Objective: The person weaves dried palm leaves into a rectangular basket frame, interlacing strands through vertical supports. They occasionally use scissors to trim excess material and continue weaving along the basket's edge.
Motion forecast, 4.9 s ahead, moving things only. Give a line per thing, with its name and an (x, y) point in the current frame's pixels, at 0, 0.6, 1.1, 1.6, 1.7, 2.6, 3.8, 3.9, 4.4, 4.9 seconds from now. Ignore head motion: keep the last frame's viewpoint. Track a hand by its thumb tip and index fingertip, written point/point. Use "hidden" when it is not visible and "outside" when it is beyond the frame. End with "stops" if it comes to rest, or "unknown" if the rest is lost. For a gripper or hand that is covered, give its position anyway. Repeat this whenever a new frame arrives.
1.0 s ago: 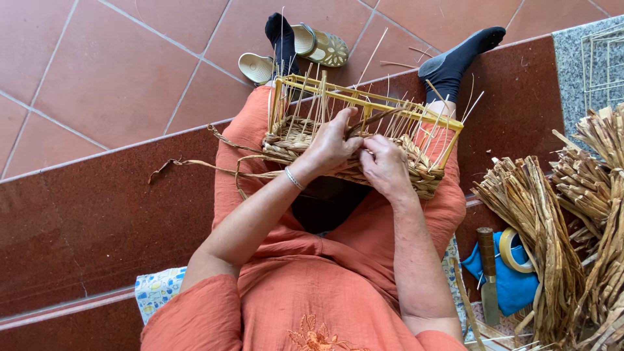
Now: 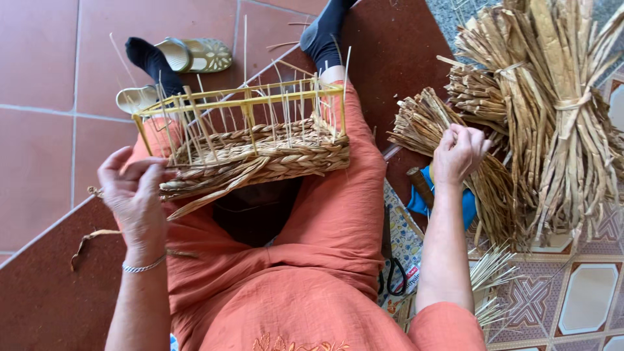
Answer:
long dried palm leaf strand: hidden hidden (245, 209) (42, 260) (103, 183) (124, 208) (181, 142) (180, 141) (175, 156) (209, 168)
left hand: (157, 165)/(132, 151) (162, 177)/(143, 164) (199, 184)/(214, 172) outside (72, 224)/(57, 211) (246, 176)/(241, 159) (237, 147)/(235, 150) (240, 142)/(237, 152) (222, 179)/(244, 178) (203, 175)/(198, 172)
right hand: (447, 129)/(448, 130) (449, 131)/(450, 130) (273, 221)/(271, 211) (249, 171)/(234, 164) (248, 172)/(237, 168) (256, 158)/(249, 153) (254, 155)/(250, 149) (254, 154)/(249, 148) (251, 156)/(245, 143) (246, 151)/(249, 153)

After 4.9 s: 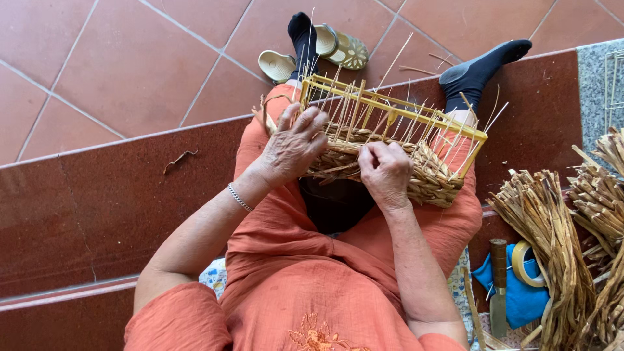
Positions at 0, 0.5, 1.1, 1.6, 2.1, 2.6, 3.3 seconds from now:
long dried palm leaf strand: (327, 145) (279, 151) (268, 131) (287, 90) (291, 127) (270, 127) (280, 128)
left hand: (319, 148)/(318, 143) (273, 156)/(270, 126) (323, 149)/(319, 149) (338, 156)/(342, 149) (319, 132)/(336, 141) (323, 160)/(330, 138) (317, 165)/(318, 158)
right hand: (365, 147)/(365, 150) (364, 141)/(370, 137) (355, 161)/(352, 148) (362, 156)/(360, 147) (360, 151)/(361, 142) (350, 158)/(351, 154) (348, 141)/(343, 135)

